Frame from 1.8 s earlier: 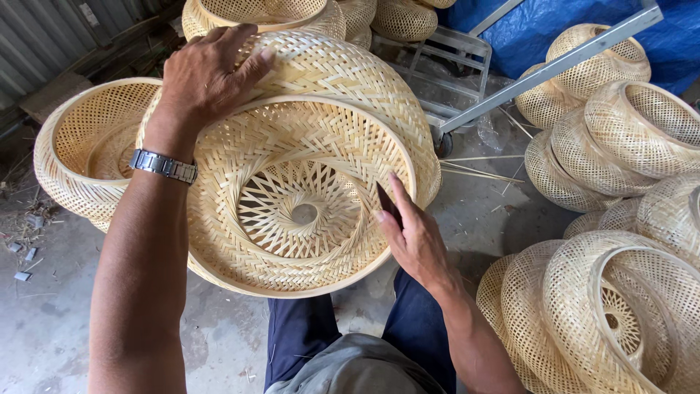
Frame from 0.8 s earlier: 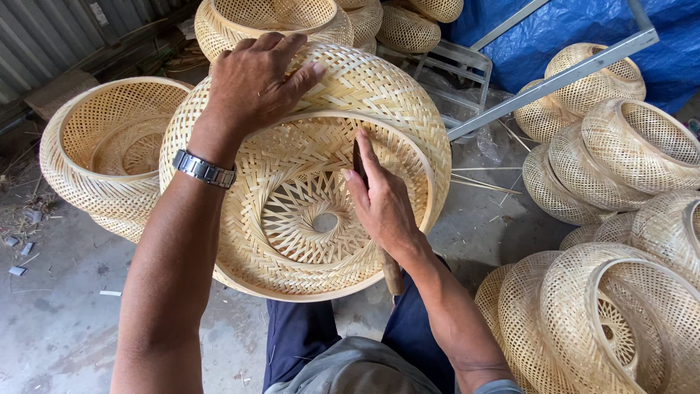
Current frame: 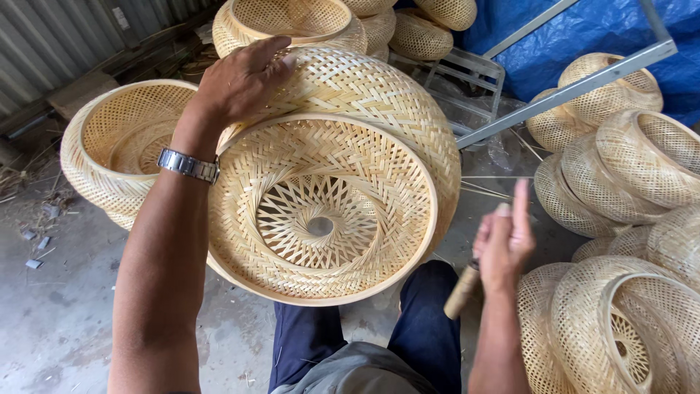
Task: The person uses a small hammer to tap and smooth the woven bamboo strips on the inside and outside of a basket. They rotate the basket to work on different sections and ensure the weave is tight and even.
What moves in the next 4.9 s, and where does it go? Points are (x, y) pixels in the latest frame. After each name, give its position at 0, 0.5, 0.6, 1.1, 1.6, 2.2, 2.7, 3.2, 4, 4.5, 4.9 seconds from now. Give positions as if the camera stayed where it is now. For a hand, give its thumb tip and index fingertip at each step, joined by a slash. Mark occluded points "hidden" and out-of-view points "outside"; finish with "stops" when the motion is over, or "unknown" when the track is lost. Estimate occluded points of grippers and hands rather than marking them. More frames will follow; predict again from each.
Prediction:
knife with wooden handle: (481, 264) (456, 306) (458, 306) (460, 305) (448, 287) (386, 189) (382, 187) (418, 211) (471, 247) (437, 294) (420, 295)
left hand: (293, 61)/(285, 41) (287, 64)/(281, 42) (288, 65)/(281, 42) (276, 63)/(270, 40) (285, 60)/(277, 39) (304, 59)/(290, 39) (308, 61)/(294, 42) (307, 64)/(292, 42) (295, 61)/(284, 43) (253, 58)/(249, 38) (246, 84)/(224, 46)
right hand: (496, 210)/(518, 182) (460, 250)/(448, 261) (463, 250)/(448, 263) (479, 248)/(450, 241) (440, 240)/(442, 212) (367, 170)/(371, 134) (363, 166)/(368, 126) (364, 162)/(364, 125) (476, 194)/(484, 166) (447, 242)/(423, 249) (434, 236)/(419, 255)

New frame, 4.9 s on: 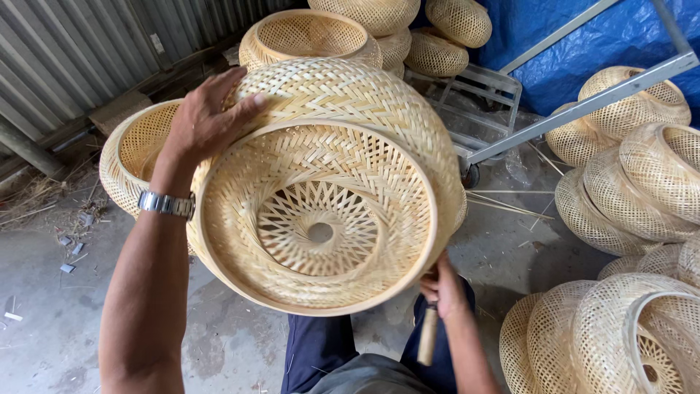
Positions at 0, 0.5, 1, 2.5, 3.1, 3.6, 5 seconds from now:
large round woven bamboo basket: (326, 186) (393, 197) (390, 208) (393, 206) (390, 205) (389, 205) (384, 210)
knife with wooden handle: (431, 308) (536, 272) (530, 293) (500, 341) (448, 258) (442, 270) (408, 241)
left hand: (262, 102)/(243, 65) (272, 176)/(262, 152) (277, 122)/(278, 96) (361, 123)/(352, 85) (360, 125)/(351, 87) stops
right hand: (446, 247)/(431, 266) (541, 208)/(528, 214) (525, 242)/(521, 223) (503, 306)/(497, 280) (429, 233)/(453, 185) (418, 247)/(435, 202) (380, 220)/(418, 172)

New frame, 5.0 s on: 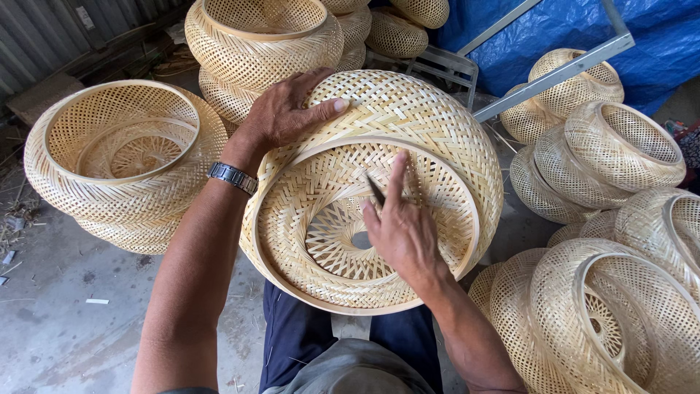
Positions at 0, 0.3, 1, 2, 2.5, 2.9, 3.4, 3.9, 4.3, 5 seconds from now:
large round woven bamboo basket: (371, 193) (372, 191) (371, 193) (369, 193) (369, 193) (368, 187) (363, 182) (366, 188) (353, 179) (346, 179)
knife with wooden handle: (396, 222) (402, 238) (389, 265) (350, 242) (354, 248) (429, 307) (456, 316) (510, 261) (503, 248) (470, 246)
left hand: (343, 109)/(329, 69) (339, 107)/(327, 68) (320, 96)/(322, 71) (319, 97)/(321, 71) (319, 97)/(322, 70) (317, 92)/(321, 67) (323, 110)/(309, 66) (246, 170)/(235, 136) (226, 140)/(219, 96) (336, 119)/(307, 49)
right hand: (366, 204)/(403, 153) (365, 231)/(387, 175) (363, 234)/(353, 201) (313, 203)/(326, 176) (322, 204)/(330, 183) (419, 262)/(413, 228) (459, 273)/(453, 271) (490, 228)/(494, 196) (471, 216)/(483, 174) (457, 199)/(455, 191)

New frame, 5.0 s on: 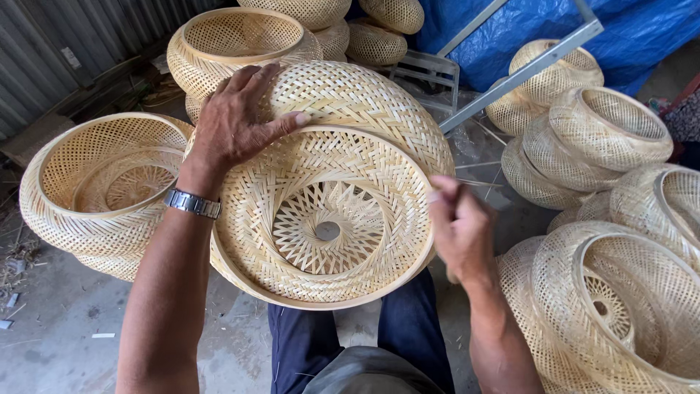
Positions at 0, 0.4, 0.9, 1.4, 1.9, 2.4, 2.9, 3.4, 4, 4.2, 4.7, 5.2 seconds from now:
large round woven bamboo basket: (323, 185) (320, 185) (320, 185) (323, 187) (317, 176) (301, 165) (305, 164) (305, 168) (299, 165) (298, 166) (306, 167) (353, 156)
knife with wooden handle: (451, 239) (396, 197) (396, 191) (399, 189) (465, 274) (441, 291) (427, 308) (421, 315) (400, 310) (386, 299) (390, 301) (453, 262)
left hand: (304, 128)/(272, 65) (323, 138)/(287, 70) (330, 159)/(294, 72) (336, 159)/(299, 73) (282, 138)/(250, 64) (247, 121)/(207, 57) (243, 108)/(214, 59) (251, 108)/(224, 57) (231, 105)/(199, 58) (230, 107)/(197, 59) (215, 113)/(190, 65) (208, 130)/(223, 102)
right hand: (432, 194)/(431, 187) (375, 174)/(383, 175) (383, 168)/(392, 174) (384, 170)/(391, 173) (455, 239)/(451, 224) (433, 250)/(425, 245) (416, 262)/(406, 260) (414, 269)/(403, 267) (395, 265)/(376, 274) (387, 251)/(364, 266) (395, 247)/(379, 267) (470, 211)/(457, 213)

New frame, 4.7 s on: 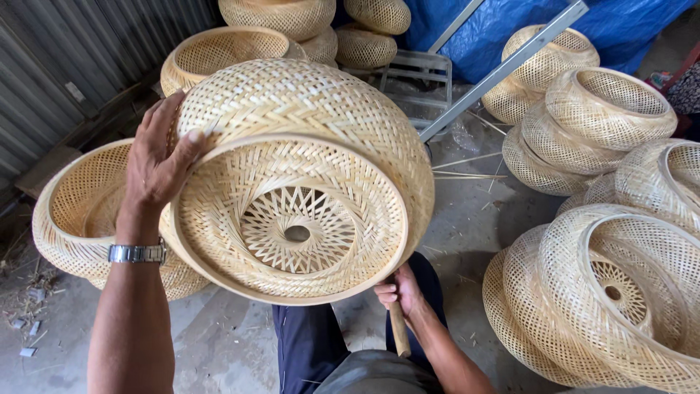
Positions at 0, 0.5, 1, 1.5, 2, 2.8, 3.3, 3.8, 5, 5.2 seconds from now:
large round woven bamboo basket: (297, 181) (342, 167) (354, 188) (346, 193) (344, 195) (347, 187) (381, 219) (333, 230) (320, 216) (320, 214)
knife with wooden handle: (395, 308) (454, 263) (477, 256) (478, 248) (479, 245) hidden hidden hidden (396, 246) (392, 230)
left hand: (199, 138)/(175, 95) (196, 154)/(211, 126) (218, 197)/(238, 176) (214, 216)/(235, 194) (220, 222)/(238, 201) (183, 151)/(222, 124) (266, 183)/(285, 160) (226, 190)/(252, 174) (255, 170)/(266, 162) (253, 161)/(268, 167)
right hand: (397, 252)/(382, 274) (466, 211)/(454, 214) (488, 202)/(469, 219) (486, 192)/(467, 213) (481, 190)/(461, 204) (468, 229)/(436, 211) (450, 257)/(420, 239) (409, 262)/(381, 255) (377, 218)/(376, 229) (370, 201)/(373, 211)

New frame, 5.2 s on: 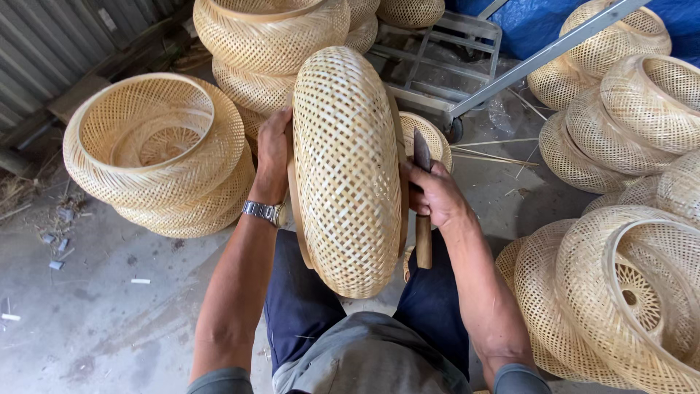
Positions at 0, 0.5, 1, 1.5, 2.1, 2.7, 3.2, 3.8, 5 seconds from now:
large round woven bamboo basket: (348, 172) (349, 187) (363, 194) (386, 180) (390, 188) (388, 183) (393, 206) (394, 218) (396, 223)
knife with wooden handle: (422, 199) (417, 195) (425, 189) (444, 172) (460, 198) (462, 216) (488, 228) (519, 222) (505, 238)
left hand: (284, 106)/(298, 116) (285, 123)/(305, 123) (289, 155)/(307, 155) (326, 217)/(337, 210) (336, 209)/(342, 205) (352, 219)/(352, 211) (359, 224)/(360, 215) (365, 230)/(368, 221) (365, 231)/(367, 223)
right hand: (405, 165)/(405, 176) (399, 157)/(399, 161) (408, 149)/(408, 153) (440, 125)/(436, 132) (455, 155)/(454, 167) (461, 173)/(451, 181) (443, 227)/(434, 193) (447, 239)/(415, 207) (435, 235)/(414, 215)

